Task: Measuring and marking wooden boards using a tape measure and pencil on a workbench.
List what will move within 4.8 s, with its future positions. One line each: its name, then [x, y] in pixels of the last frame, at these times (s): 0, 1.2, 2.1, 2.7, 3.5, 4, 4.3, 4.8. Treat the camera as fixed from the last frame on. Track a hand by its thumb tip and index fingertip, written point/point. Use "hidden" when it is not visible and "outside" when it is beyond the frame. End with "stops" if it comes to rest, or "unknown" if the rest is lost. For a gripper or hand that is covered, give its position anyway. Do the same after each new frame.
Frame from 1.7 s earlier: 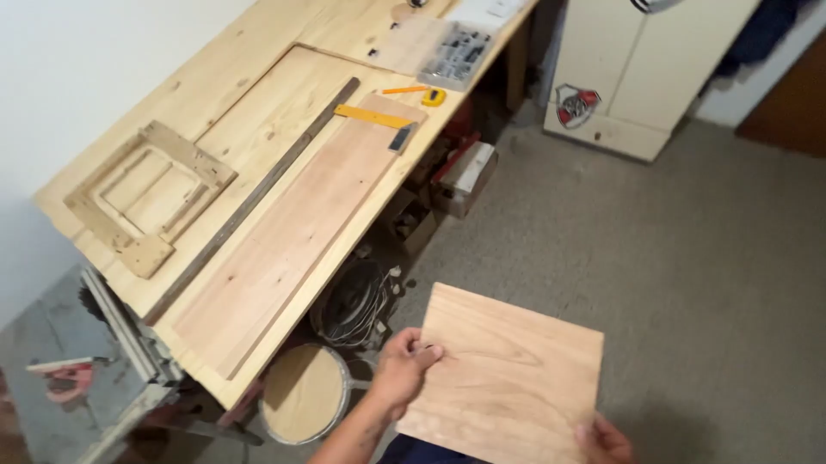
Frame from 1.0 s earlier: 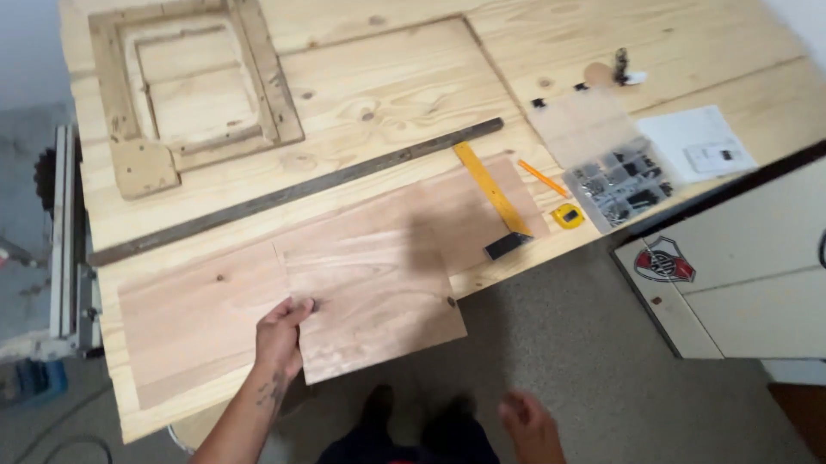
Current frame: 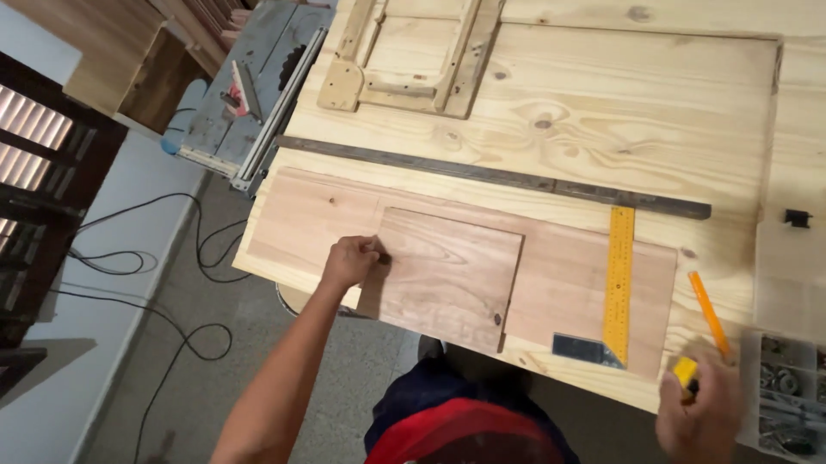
yellow tape measure: [685, 378] [517, 329] [530, 312] [528, 312] [524, 311] [524, 313] [526, 325] [526, 326]
left hand: [373, 256]/[364, 259] [385, 276]/[390, 274] [388, 272]/[395, 255] [393, 268]/[398, 260] [388, 274]/[394, 261] [389, 272]/[399, 263] [389, 273]/[398, 263] [386, 270]/[391, 267]
right hand: [672, 378]/[686, 355] [510, 323]/[510, 342] [509, 301]/[510, 311] [509, 302]/[512, 316] [507, 306]/[515, 321] [509, 305]/[514, 317] stops

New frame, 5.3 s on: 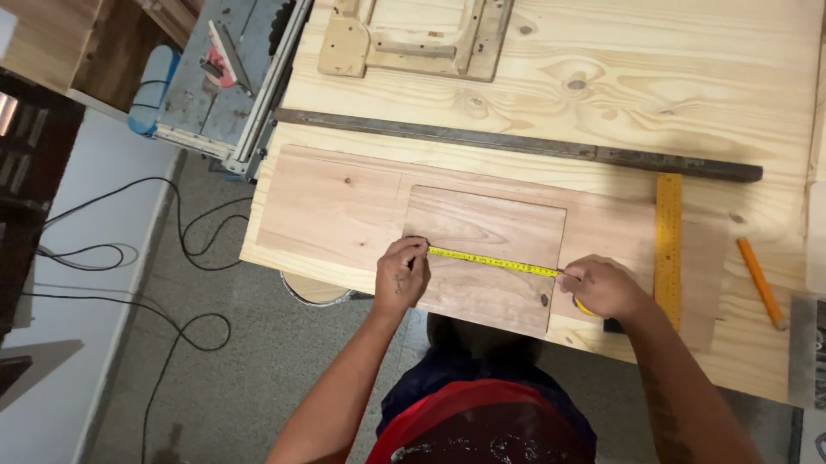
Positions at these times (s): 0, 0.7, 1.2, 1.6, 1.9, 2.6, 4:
yellow tape measure: [585, 304] [585, 302] [588, 300] [597, 300] [598, 299] [519, 369] [469, 374]
left hand: [423, 253]/[430, 249] [426, 251]/[425, 247] [428, 249]/[425, 246] [427, 246]/[424, 243] [432, 238]/[425, 238] stops
right hand: [559, 278]/[559, 291] [560, 278]/[561, 292] [560, 279]/[565, 293] [566, 278]/[574, 295] [568, 276]/[572, 294] [525, 330]/[506, 356] [486, 339]/[468, 350]

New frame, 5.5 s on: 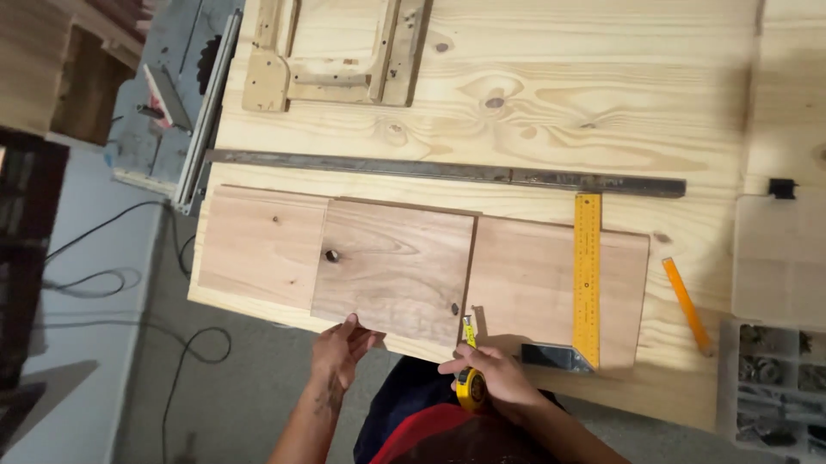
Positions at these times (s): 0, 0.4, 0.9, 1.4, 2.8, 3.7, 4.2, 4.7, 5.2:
short knotted wooden board: [392, 273] [394, 270] [391, 274] [396, 267] [401, 261] [402, 262] [402, 260] [406, 254] [415, 253]
yellow tape measure: [470, 388] [493, 358] [493, 344] [493, 339] [499, 239] [497, 244] [494, 247] [490, 252] [489, 278]
left hand: [354, 316]/[360, 324] [357, 314]/[363, 318] [355, 316]/[365, 326] [355, 314]/[360, 322] [357, 309]/[355, 320] [422, 329]/[424, 336] [424, 328]/[423, 336] [425, 328]/[423, 337] [319, 305]/[312, 315]
right hand: [464, 343]/[442, 369] [488, 316]/[473, 304] [486, 305]/[467, 297] [492, 302]/[476, 296] [468, 220]/[469, 213] [469, 217]/[470, 212] [464, 223]/[469, 216] [458, 234]/[466, 217] [459, 248]/[468, 225]

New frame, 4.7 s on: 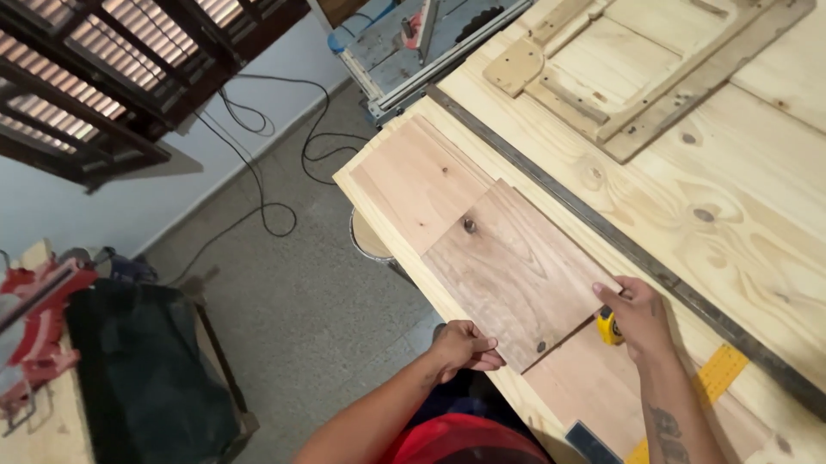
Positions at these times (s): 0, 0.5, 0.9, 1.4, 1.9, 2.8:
short knotted wooden board: [519, 272] [512, 271] [493, 268] [469, 270] [477, 267] [462, 252]
yellow tape measure: [609, 326] [600, 346] [572, 350] [583, 437] [518, 404] [487, 386]
left hand: [498, 339]/[489, 344] [438, 254]/[427, 257] [454, 219]/[470, 213] [441, 203]/[444, 212] [419, 207]/[441, 187] [392, 195]/[418, 164]
right hand: [596, 291]/[608, 284] [595, 302]/[612, 291] [579, 304]/[587, 301] [581, 416]/[583, 397] [515, 356]/[520, 357] [486, 341]/[495, 345]

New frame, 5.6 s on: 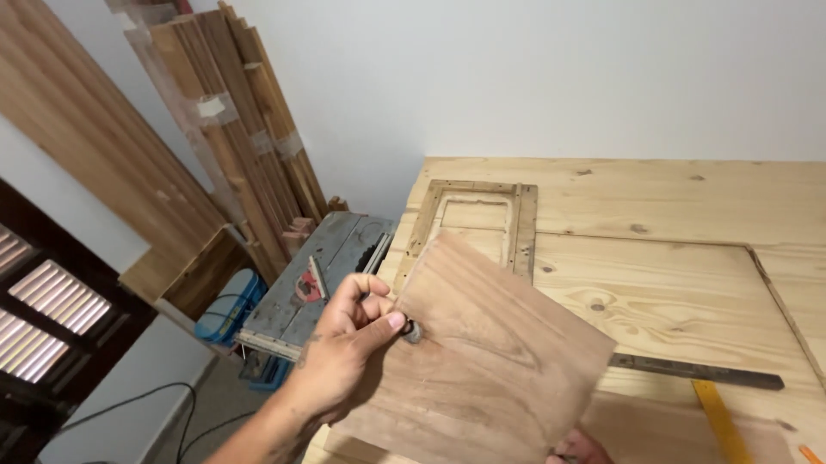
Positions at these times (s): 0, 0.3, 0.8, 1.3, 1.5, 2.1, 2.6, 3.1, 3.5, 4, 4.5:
short knotted wooden board: [475, 367] [487, 385] [516, 400] [556, 428] [555, 434] [561, 438] outside [556, 460] [549, 448] [549, 447] [552, 437]
yellow tape measure: hidden hidden outside outside outside [711, 463] outside outside outside outside outside
left hand: [400, 314]/[386, 295] [412, 339]/[401, 317] [440, 360]/[428, 339] [453, 411]/[443, 410] [457, 416]/[448, 410] [448, 404]/[456, 406] [452, 437]/[452, 401] [475, 436]/[471, 412] [491, 436]/[484, 422] [480, 448]/[475, 435] [477, 438]/[475, 432]
right hand: [545, 457]/[543, 426] outside/[556, 450] [597, 463]/[580, 433] [696, 424]/[683, 410] [681, 430]/[691, 416] [689, 430]/[708, 430] outside outside [627, 455]/[626, 457] [621, 454]/[627, 452] [622, 446]/[623, 442]

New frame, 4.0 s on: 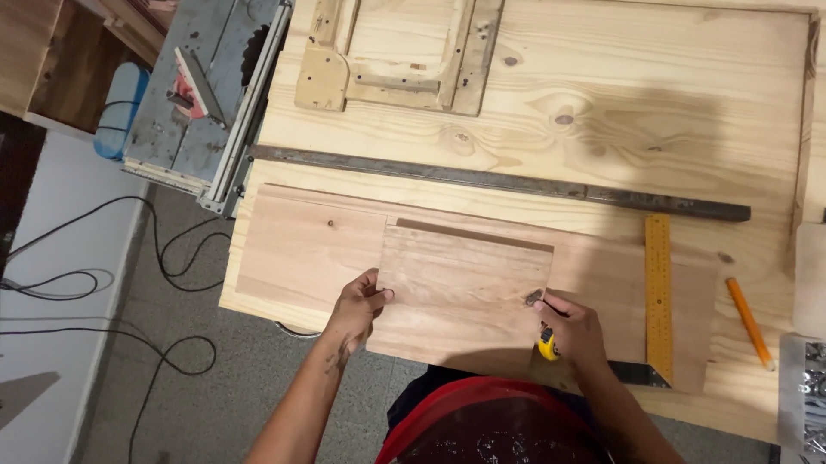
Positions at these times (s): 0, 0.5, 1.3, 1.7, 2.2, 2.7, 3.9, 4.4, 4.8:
short knotted wooden board: [460, 299] [462, 293] [458, 288] [458, 286] [458, 286] [460, 286] [459, 285] [475, 207] [466, 212]
yellow tape measure: [547, 344] [545, 334] [548, 324] [551, 330] [545, 347] [592, 399] [589, 376] [565, 276] [561, 294]
left hand: [395, 294]/[393, 279] [392, 284]/[387, 281] [392, 275]/[394, 272] [396, 275]/[389, 255] [443, 317]/[441, 280] [363, 325]/[380, 281] [366, 316]/[371, 285] [378, 199]/[382, 166] [387, 181]/[383, 177]
right hand: [533, 304]/[543, 296] [535, 300]/[540, 291] [532, 286]/[540, 281] [543, 288]/[560, 281] [522, 348]/[530, 325] [570, 359]/[559, 348] [572, 323]/[568, 340] [543, 243]/[547, 224] [544, 263]/[547, 268]

